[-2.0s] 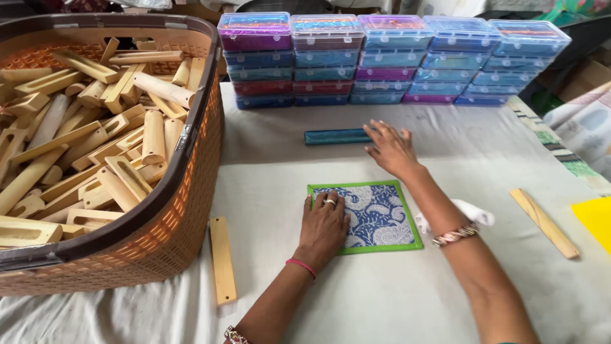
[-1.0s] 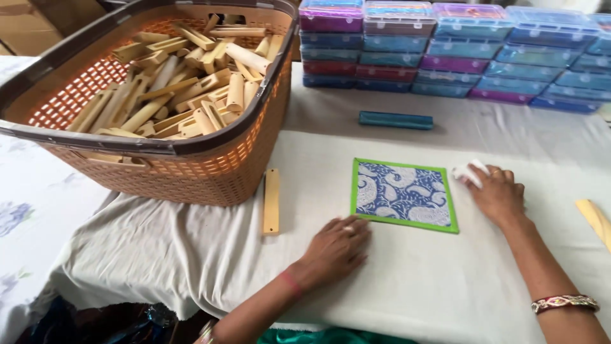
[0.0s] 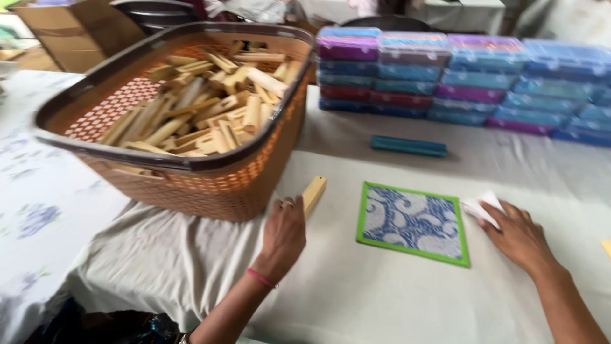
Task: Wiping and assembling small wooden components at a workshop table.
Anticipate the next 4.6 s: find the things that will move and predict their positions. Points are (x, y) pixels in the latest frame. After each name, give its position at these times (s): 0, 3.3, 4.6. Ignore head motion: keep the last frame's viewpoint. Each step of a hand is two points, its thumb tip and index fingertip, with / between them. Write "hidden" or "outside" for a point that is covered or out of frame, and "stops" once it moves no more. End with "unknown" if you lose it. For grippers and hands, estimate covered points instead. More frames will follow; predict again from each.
left hand: (301, 218)/(297, 197) (188, 83)/(180, 78) (334, 224)/(320, 217)

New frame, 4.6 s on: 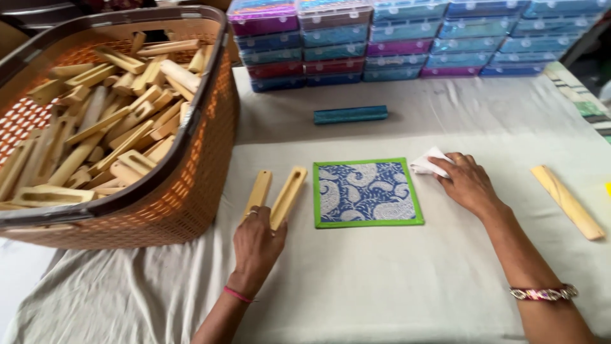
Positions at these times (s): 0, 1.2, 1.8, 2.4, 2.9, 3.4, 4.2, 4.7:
white wiping cloth: (430, 162) (356, 207) (391, 190) (391, 171) (352, 186) (381, 169) (391, 161) (343, 191)
slotted wooden case: (288, 197) (374, 190) (370, 193) (361, 190) (362, 187) (354, 187) (353, 180) (359, 178)
left hand: (288, 222)/(273, 218) (356, 217)/(344, 202) (355, 218)/(350, 200) (339, 205)/(338, 189) (342, 203)/(335, 179) (349, 195)/(340, 194) (338, 184)/(337, 179) (342, 208)/(341, 186)
right hand: (435, 177)/(432, 159) (362, 206)/(364, 200) (392, 190)/(392, 184) (396, 184)/(390, 166) (359, 203)/(346, 184) (385, 187)/(375, 166) (394, 179)/(385, 160) (353, 206)/(335, 191)

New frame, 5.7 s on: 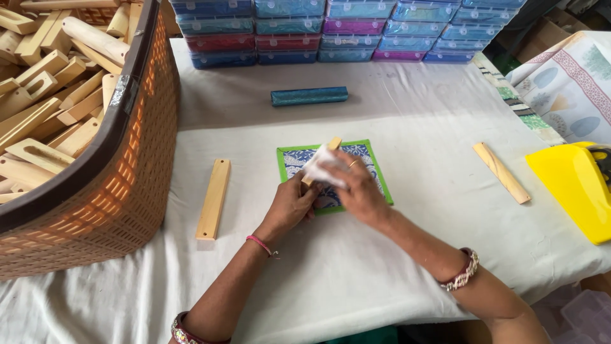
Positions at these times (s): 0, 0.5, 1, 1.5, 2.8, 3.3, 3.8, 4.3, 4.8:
white wiping cloth: (323, 166) (355, 148) (348, 157) (356, 150) (330, 166) (341, 152) (323, 160) (331, 163) (335, 153)
slotted wooden case: (321, 163) (316, 163) (327, 168) (329, 170) (320, 172) (323, 165) (329, 154) (331, 152) (323, 160)
left hand: (318, 189)/(312, 175) (307, 176)/(296, 159) (316, 197)/(319, 163) (319, 201)/(321, 164) (318, 195)/(309, 167) (306, 166)/(310, 169) (308, 174)/(313, 185) (318, 182)/(309, 182) (308, 177)/(311, 187)
right hand: (337, 182)/(321, 163) (362, 161)/(350, 148) (352, 168)/(340, 157) (355, 162)/(352, 150) (343, 179)/(325, 163) (346, 167)/(336, 148) (334, 179)/(318, 160) (337, 169)/(326, 154) (349, 168)/(331, 150)

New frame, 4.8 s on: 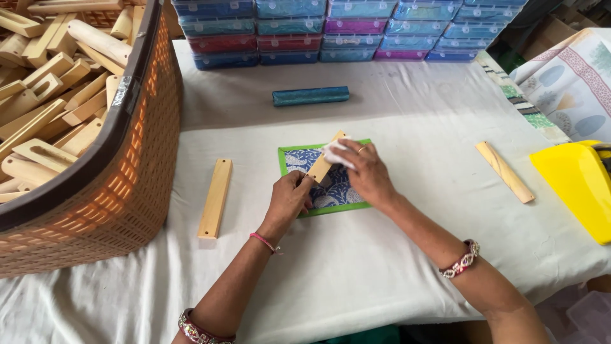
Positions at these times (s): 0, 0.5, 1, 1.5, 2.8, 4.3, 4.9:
white wiping cloth: (337, 153) (343, 145) (336, 158) (332, 163) (351, 150) (316, 171) (319, 177)
slotted wooden case: (326, 160) (327, 159) (326, 160) (325, 172) (320, 165) (334, 164) (333, 163)
left hand: (310, 176)/(314, 187) (315, 177)/(316, 190) (316, 177)/(315, 191) (304, 175)/(307, 171) (316, 178)/(306, 160) (315, 195)/(311, 173) (316, 194)/(309, 167)
right hand: (352, 167)/(333, 150) (354, 160)/(339, 141) (348, 170)/(329, 157) (346, 172)/(327, 162) (359, 159)/(346, 152) (331, 185)/(309, 175) (332, 190)/(313, 174)

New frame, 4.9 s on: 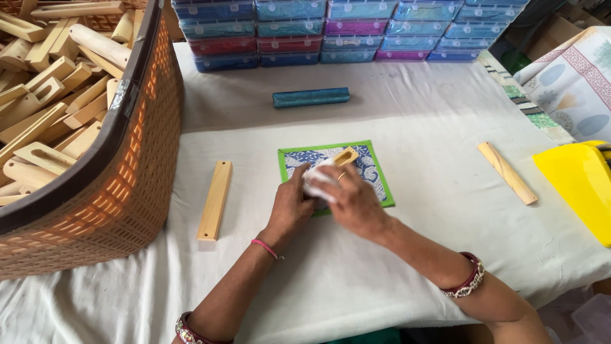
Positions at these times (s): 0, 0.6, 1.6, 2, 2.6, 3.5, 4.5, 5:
white wiping cloth: (320, 180) (354, 157) (311, 185) (355, 154) (311, 186) (323, 176) (353, 152) (333, 177)
slotted wooden case: (334, 165) (332, 171) (330, 163) (319, 161) (327, 163) (325, 168) (321, 168) (328, 169)
left hand: (316, 196)/(310, 170) (322, 197)/(322, 165) (314, 195)/(315, 186) (309, 177)/(303, 165) (315, 193)/(312, 167) (323, 189)/(314, 165) (314, 182)/(304, 163) (314, 193)/(314, 169)
right hand: (332, 192)/(314, 177) (358, 166)/(349, 160) (325, 195)/(307, 176) (359, 159)/(347, 141) (326, 196)/(305, 178) (328, 190)/(314, 186) (361, 163)/(348, 153) (335, 183)/(325, 176)

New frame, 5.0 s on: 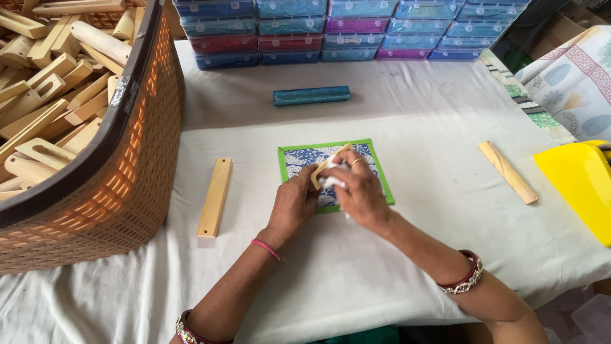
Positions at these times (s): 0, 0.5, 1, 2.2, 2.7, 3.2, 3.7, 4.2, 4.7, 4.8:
white wiping cloth: (334, 175) (356, 150) (321, 171) (341, 156) (357, 160) (341, 184) (310, 208) (305, 210) (297, 215) (306, 213)
slotted wooden case: (329, 166) (326, 166) (332, 162) (323, 170) (332, 163) (329, 150) (306, 134) (468, 195) (449, 188) (449, 188)
left hand: (315, 191)/(316, 166) (318, 185)/(308, 169) (317, 189)/(308, 175) (306, 166)/(314, 189) (309, 167)/(321, 188) (320, 173)/(325, 179) (290, 154)/(283, 144) (434, 183)/(451, 168) (336, 155)/(340, 126) (280, 166)/(272, 141)
right hand: (337, 181)/(327, 174) (360, 162)/(351, 155) (331, 188)/(314, 170) (348, 170)/(338, 145) (353, 155)/(356, 138) (337, 172)/(336, 160) (324, 218)/(308, 193) (327, 221)/(319, 211) (321, 224)/(310, 211) (322, 221)/(301, 203)

